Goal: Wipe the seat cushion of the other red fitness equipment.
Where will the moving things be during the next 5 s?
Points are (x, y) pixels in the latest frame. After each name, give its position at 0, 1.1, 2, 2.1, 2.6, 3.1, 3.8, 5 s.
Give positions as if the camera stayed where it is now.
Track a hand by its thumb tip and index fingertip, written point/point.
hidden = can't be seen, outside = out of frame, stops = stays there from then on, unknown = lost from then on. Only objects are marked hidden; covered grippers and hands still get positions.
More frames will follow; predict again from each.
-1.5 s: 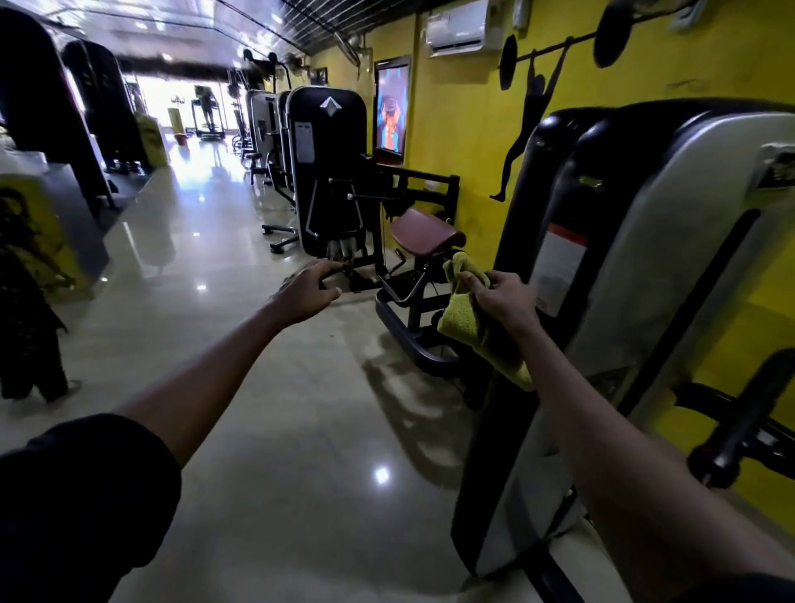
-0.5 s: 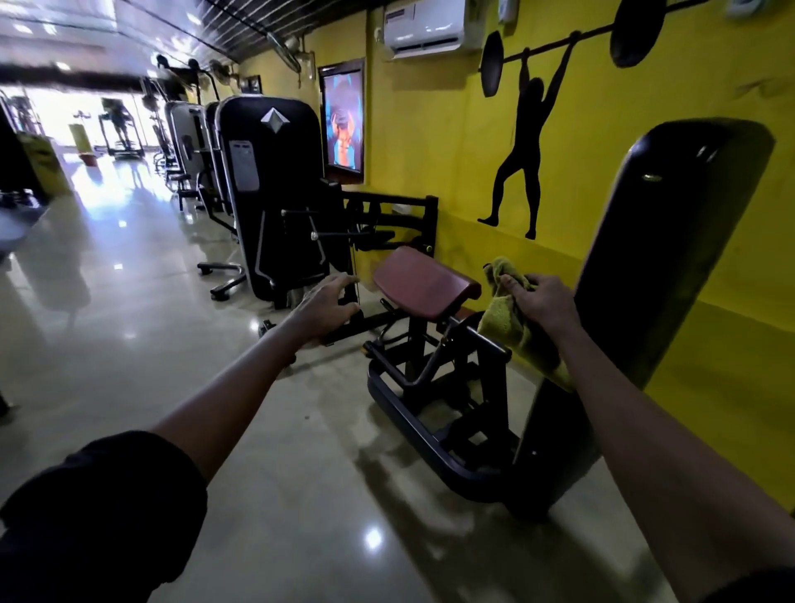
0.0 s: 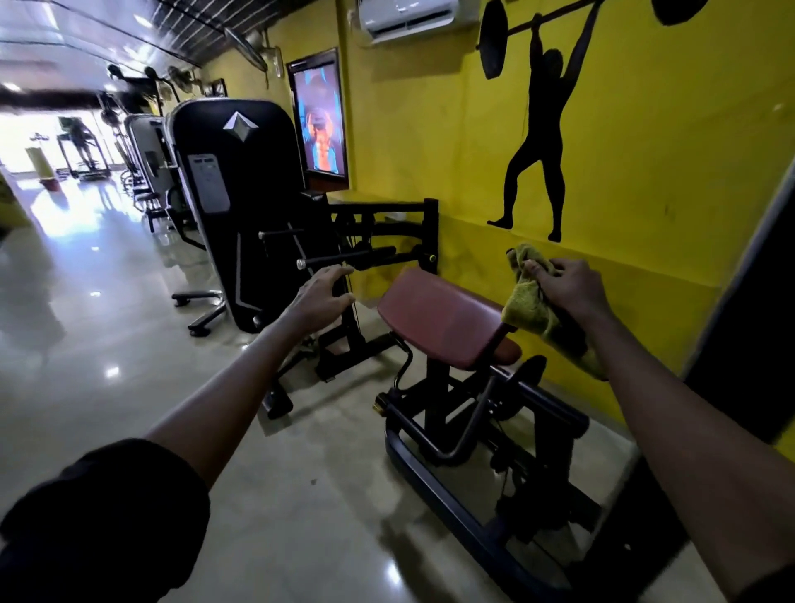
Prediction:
yellow cleaning cloth: (535, 311) (467, 282) (422, 308) (417, 309) (425, 302) (396, 296) (389, 314) (413, 280)
left hand: (354, 294)/(353, 268) (388, 254)/(394, 250) (386, 282)/(398, 279) (385, 281)/(398, 278) (389, 279)/(401, 277) (398, 268)/(410, 270) (404, 257)/(405, 268) (397, 255)/(408, 273)
right hand: (523, 259)/(537, 265) (465, 259)/(477, 267) (416, 301)/(433, 299) (411, 303)/(428, 300) (423, 293)/(438, 294) (387, 298)/(397, 285) (373, 320)/(381, 308) (407, 272)/(420, 269)

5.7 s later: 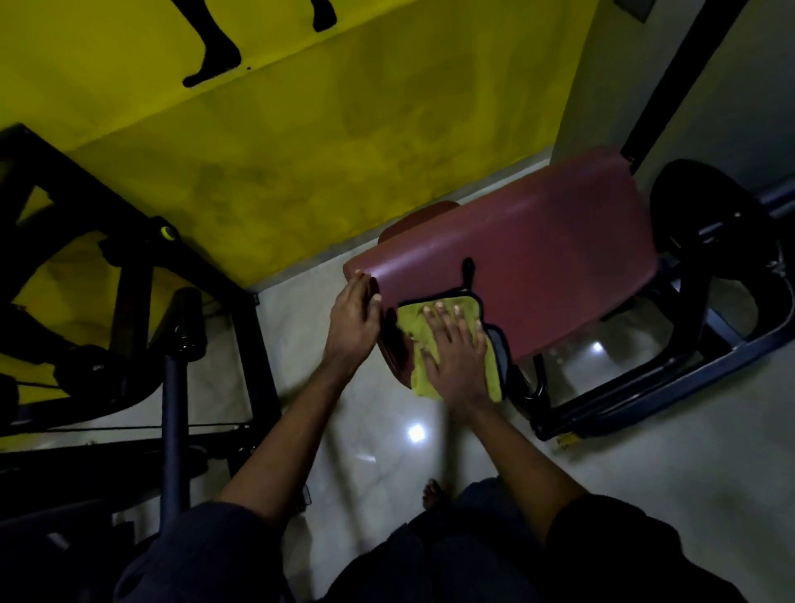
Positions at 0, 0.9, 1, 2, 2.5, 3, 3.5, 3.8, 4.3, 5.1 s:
yellow cleaning cloth: (447, 344) (521, 348) (515, 357) (587, 304) (569, 253) (521, 237) (505, 231) (471, 245) (482, 233) (542, 216)
left hand: (375, 293)/(370, 279) (463, 306)/(454, 264) (482, 297)/(472, 257) (485, 283)/(467, 248) (418, 270)/(409, 249) (402, 267)/(408, 252) (402, 271)/(407, 251) (395, 267)/(392, 261) (383, 253)/(367, 245) (438, 216)/(423, 203)
right hand: (425, 345)/(434, 308) (535, 332)/(563, 342) (529, 338)/(557, 346) (595, 285)/(624, 287) (539, 241)/(560, 211) (486, 229)/(502, 197) (475, 215)/(486, 196) (431, 240)/(439, 216) (445, 219)/(455, 206) (510, 208)/(517, 186)

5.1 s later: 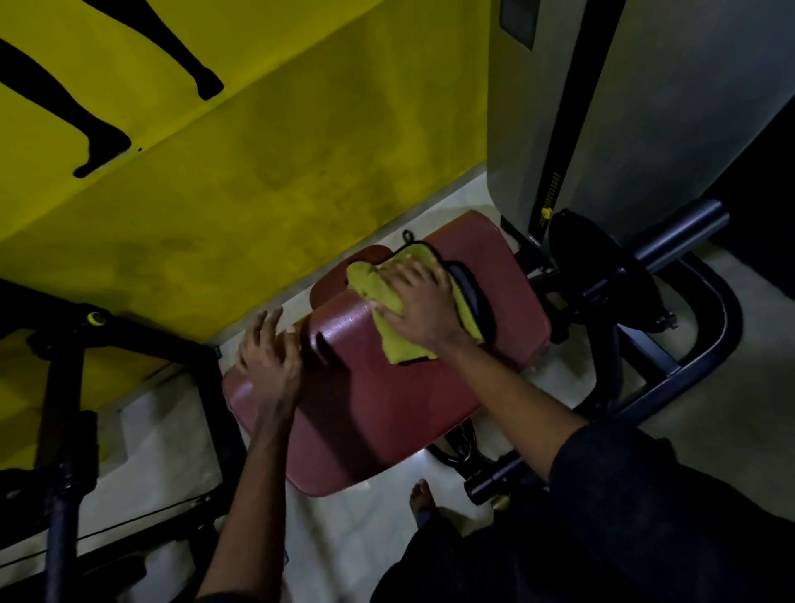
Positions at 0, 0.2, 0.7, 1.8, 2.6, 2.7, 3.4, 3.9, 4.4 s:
yellow cleaning cloth: (416, 302) (463, 273) (488, 269) (506, 288) (508, 252) (511, 261) (494, 245) (409, 279) (358, 301)
left hand: (293, 331)/(283, 312) (315, 342)/(301, 324) (338, 328)/(318, 310) (451, 254)/(431, 236) (450, 254)/(432, 235) (451, 254)/(433, 235) (395, 267)/(387, 257) (298, 340)/(291, 325) (248, 388)/(225, 376)
right hand: (378, 302)/(389, 271) (425, 268)/(443, 242) (472, 251)/(498, 226) (504, 269)/(523, 265) (493, 211)/(483, 224) (500, 220)/(486, 230) (443, 232)/(451, 226) (342, 282)/(364, 270) (285, 313)/(319, 295)

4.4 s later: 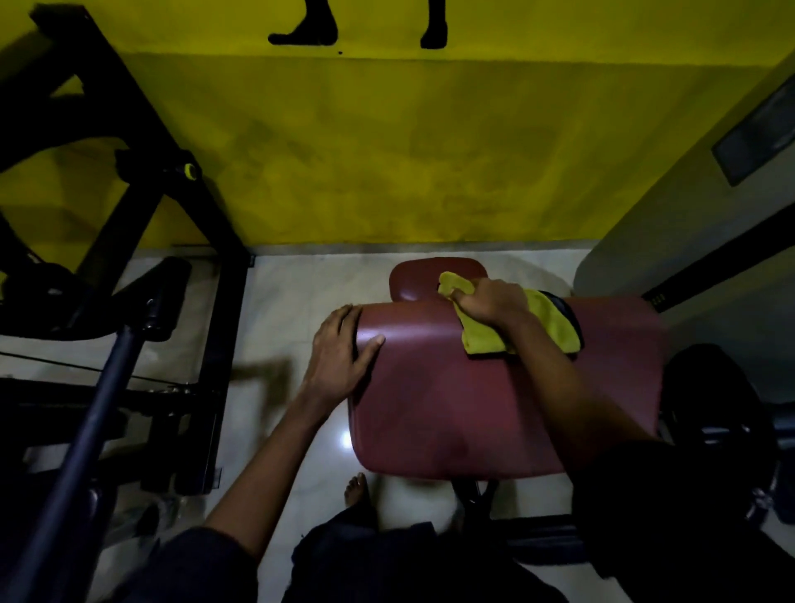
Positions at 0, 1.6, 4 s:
yellow cleaning cloth: (509, 318) (379, 303) hidden
left hand: (376, 337)/(352, 312) (360, 375)/(358, 369) (487, 302)/(478, 307)
right hand: (441, 290)/(464, 289) (333, 304)/(349, 307) unknown

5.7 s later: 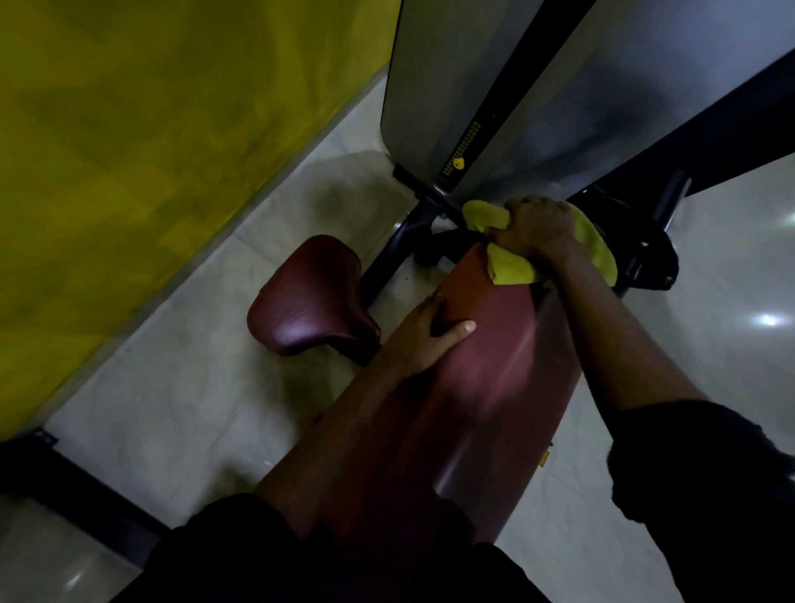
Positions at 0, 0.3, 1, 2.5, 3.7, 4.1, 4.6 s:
yellow cleaning cloth: (538, 244) (497, 255) (412, 279) (286, 309) (345, 323) (354, 306) (328, 265)
left hand: (478, 322)/(445, 297) (450, 342)/(429, 313) (288, 351)/(274, 330) (189, 307)/(230, 312) (261, 317)/(249, 305) (281, 311)/(259, 296) (283, 312)/(258, 297)

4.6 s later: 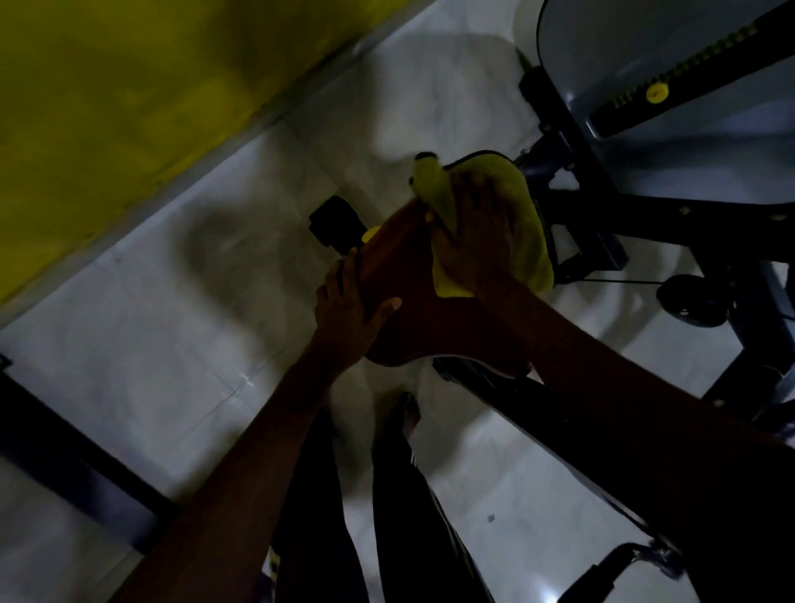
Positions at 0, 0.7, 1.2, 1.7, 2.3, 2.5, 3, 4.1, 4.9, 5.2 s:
yellow cleaning cloth: (484, 226) (511, 230) (503, 280) (440, 226) (479, 208) (499, 241) (522, 293) hidden hidden hidden
left hand: (402, 297)/(352, 253) (402, 294)/(352, 250) (400, 297)/(347, 255) (368, 306)/(333, 289) (373, 298)/(337, 271) (372, 297)/(337, 272) (345, 293)/(316, 267) unknown
right hand: (431, 214)/(452, 186) (516, 180)/(521, 188) (486, 254)/(514, 243) (375, 252)/(367, 214) (446, 181)/(463, 167) (508, 209)/(531, 212) (526, 257)/(538, 258) unknown

